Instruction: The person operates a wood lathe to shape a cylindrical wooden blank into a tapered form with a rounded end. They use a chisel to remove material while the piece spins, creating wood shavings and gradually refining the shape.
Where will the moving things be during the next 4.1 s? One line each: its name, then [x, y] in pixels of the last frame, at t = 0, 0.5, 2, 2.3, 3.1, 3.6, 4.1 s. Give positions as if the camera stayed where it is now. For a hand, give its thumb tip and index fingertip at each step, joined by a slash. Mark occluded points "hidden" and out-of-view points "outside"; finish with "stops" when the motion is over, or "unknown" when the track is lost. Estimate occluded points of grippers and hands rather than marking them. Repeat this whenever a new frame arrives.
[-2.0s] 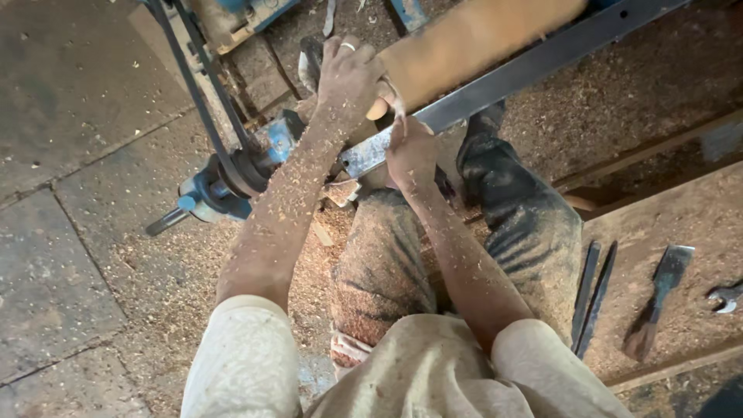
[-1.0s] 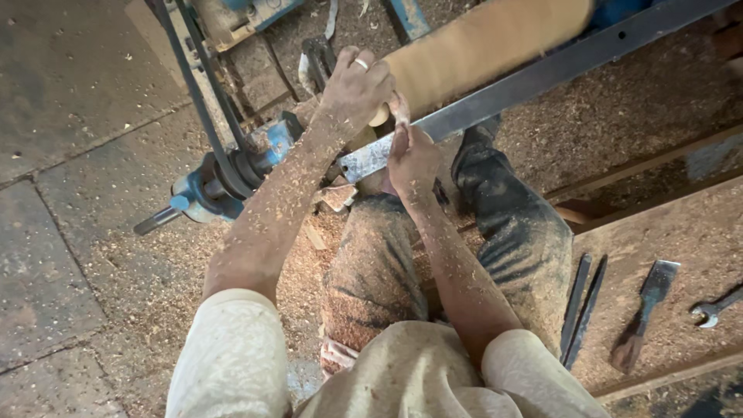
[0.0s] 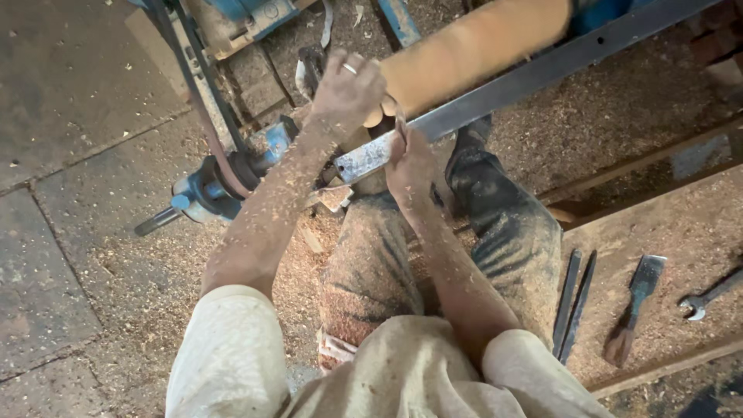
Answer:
strip of sandpaper: [396, 113] [371, 104] [368, 105] [368, 106] [370, 105] [377, 103] [372, 106]
left hand: [379, 95]/[381, 77] [369, 86]/[371, 74] [359, 82]/[352, 71] [363, 97]/[355, 84] [364, 90]/[361, 77] [365, 76]/[361, 71] [360, 84]/[352, 78]
right hand: [397, 135]/[400, 130] [377, 142]/[377, 113] [374, 149]/[375, 117] [374, 147]/[377, 119] [382, 145]/[384, 119] stops

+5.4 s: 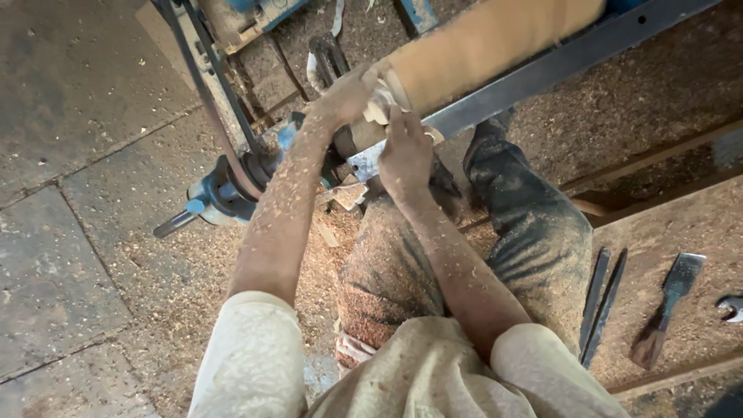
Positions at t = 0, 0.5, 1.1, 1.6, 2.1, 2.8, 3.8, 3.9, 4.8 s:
strip of sandpaper: [382, 96] [385, 102] [390, 100] [393, 102] [387, 97] [394, 99] [402, 72] [411, 76] [376, 99]
left hand: [375, 65]/[374, 64] [380, 104]/[375, 71] [379, 84]/[379, 68] [392, 59]/[390, 46] [386, 95]/[380, 69] [391, 66]/[386, 64] [395, 55]/[393, 28] [390, 38]/[402, 17] [376, 76]/[373, 61]
right hand: [392, 136]/[394, 110] [397, 128]/[397, 119] [387, 114]/[402, 124] [394, 113]/[410, 121] [389, 116]/[399, 117] [395, 112]/[407, 116] [399, 92]/[409, 94] [413, 101]/[418, 91] [387, 136]/[384, 106]

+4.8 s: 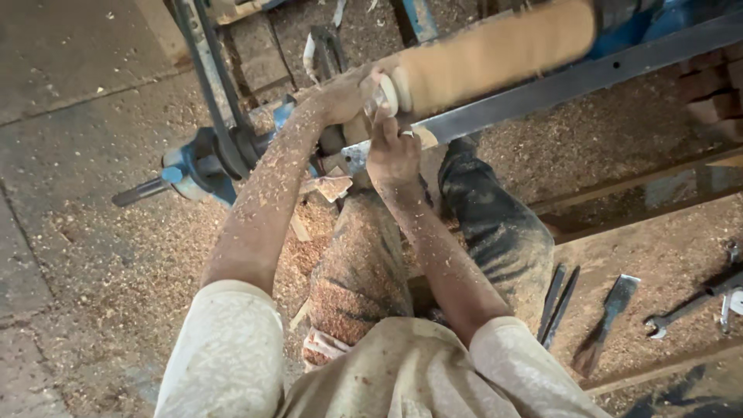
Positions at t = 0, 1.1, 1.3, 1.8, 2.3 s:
strip of sandpaper: [374, 98] [359, 98] [358, 99] [357, 102] [355, 115]
left hand: [378, 74]/[374, 61] [363, 96]/[361, 74] [365, 96]/[361, 76] [363, 93]/[357, 77] [353, 72]/[353, 52]
right hand: [379, 135]/[382, 105] [369, 142]/[371, 113] [365, 140]/[371, 112] [355, 128]/[366, 103] [369, 135]/[373, 126]

